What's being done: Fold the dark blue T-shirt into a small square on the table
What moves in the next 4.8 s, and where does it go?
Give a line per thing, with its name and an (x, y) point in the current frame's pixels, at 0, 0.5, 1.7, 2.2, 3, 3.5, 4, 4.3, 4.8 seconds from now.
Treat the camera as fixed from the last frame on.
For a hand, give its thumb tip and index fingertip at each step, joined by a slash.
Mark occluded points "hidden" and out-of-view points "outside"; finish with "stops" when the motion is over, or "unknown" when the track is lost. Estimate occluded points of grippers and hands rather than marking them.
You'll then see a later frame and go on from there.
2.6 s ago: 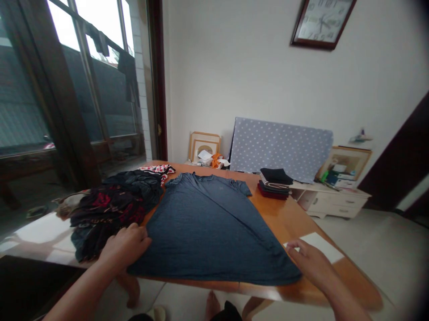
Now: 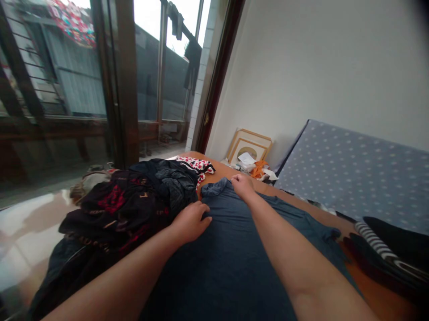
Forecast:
dark blue T-shirt: (231, 259) (219, 258) (234, 264) (230, 270) (234, 254) (234, 254) (229, 250) (233, 257) (235, 267)
left hand: (211, 219)/(211, 214) (210, 222)/(210, 219) (210, 223)/(209, 219) (206, 219)/(208, 221) (209, 221)/(215, 207) (214, 225)/(221, 209) (210, 220)/(211, 203) (212, 223)/(212, 212) (215, 223)/(214, 213)
right hand: (234, 181)/(231, 182) (209, 183)/(209, 183) (232, 195)/(230, 196) (224, 206)/(226, 206) (231, 190)/(229, 192) (227, 180)/(227, 179) unknown

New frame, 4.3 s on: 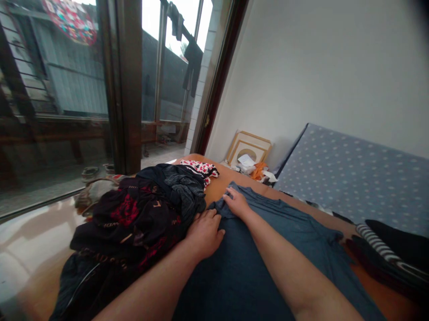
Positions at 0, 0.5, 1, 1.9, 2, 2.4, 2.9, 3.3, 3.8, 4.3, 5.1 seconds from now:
dark blue T-shirt: (245, 263) (250, 276) (271, 300) (308, 309) (313, 315) outside outside outside outside outside outside
left hand: (224, 230)/(222, 218) (227, 229)/(224, 219) (234, 237)/(225, 232) outside outside outside outside unknown
right hand: (224, 197)/(224, 190) (277, 260)/(270, 243) outside unknown

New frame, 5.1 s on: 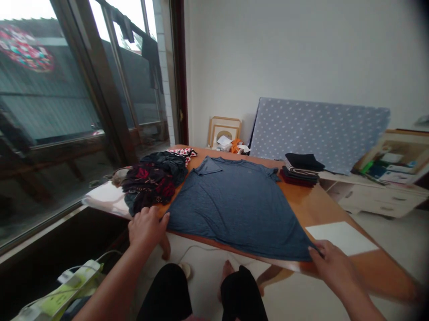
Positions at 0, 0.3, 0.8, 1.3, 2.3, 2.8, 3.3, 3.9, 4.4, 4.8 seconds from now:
dark blue T-shirt: (233, 199) (232, 198) (232, 200) (231, 197) (235, 192) (232, 186) (226, 184) stops
left hand: (168, 214)/(159, 211) (163, 216)/(163, 213) (176, 216)/(176, 212) (209, 237)/(209, 241) (231, 187)/(231, 186) stops
right hand: (312, 250)/(312, 247) (312, 251)/(311, 243) (311, 247)/(310, 238) (281, 252)/(276, 252) (281, 192)/(278, 196) (271, 172)/(272, 173) (266, 167)/(271, 170) (263, 165)/(264, 168) (269, 180)/(268, 179) (272, 181)/(273, 181)

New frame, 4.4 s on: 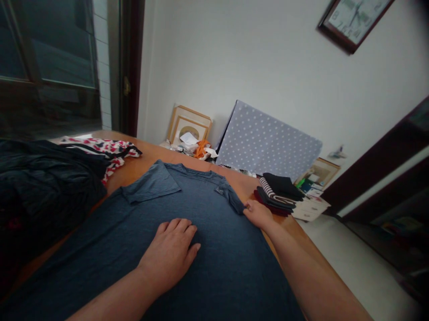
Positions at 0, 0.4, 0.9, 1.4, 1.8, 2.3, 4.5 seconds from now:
right hand: (246, 211)/(245, 208) (250, 211)/(250, 211) (224, 197)/(229, 199) (249, 184)/(249, 185) (238, 179)/(236, 185) (228, 189)/(228, 190) unknown

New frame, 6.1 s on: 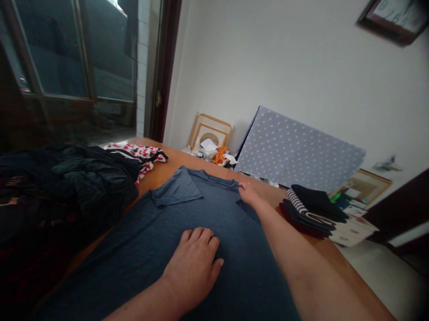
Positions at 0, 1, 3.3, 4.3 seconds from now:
dark blue T-shirt: (204, 226) (199, 226) (201, 227) (207, 283)
right hand: (241, 188)/(239, 186) (216, 178)/(217, 178) (238, 178)/(236, 181) outside/(353, 292)

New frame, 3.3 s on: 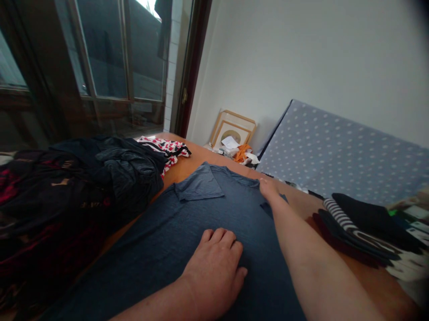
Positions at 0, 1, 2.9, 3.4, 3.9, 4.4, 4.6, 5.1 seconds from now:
dark blue T-shirt: (221, 226) (228, 291) outside outside outside hidden outside outside
left hand: (247, 270)/(245, 256) (251, 271)/(246, 249) (195, 205)/(196, 212) outside unknown
right hand: (263, 178)/(260, 181) outside outside unknown

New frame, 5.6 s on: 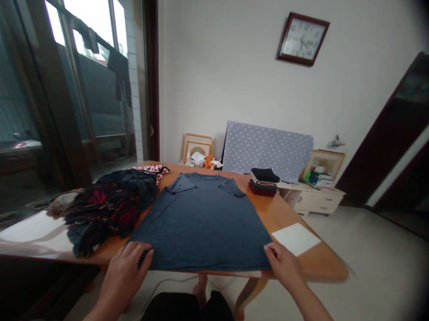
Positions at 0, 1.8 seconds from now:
dark blue T-shirt: (202, 217) (208, 209)
left hand: (153, 254)/(152, 251) (185, 175)/(182, 170)
right hand: (269, 246)/(268, 253) (227, 178)/(228, 175)

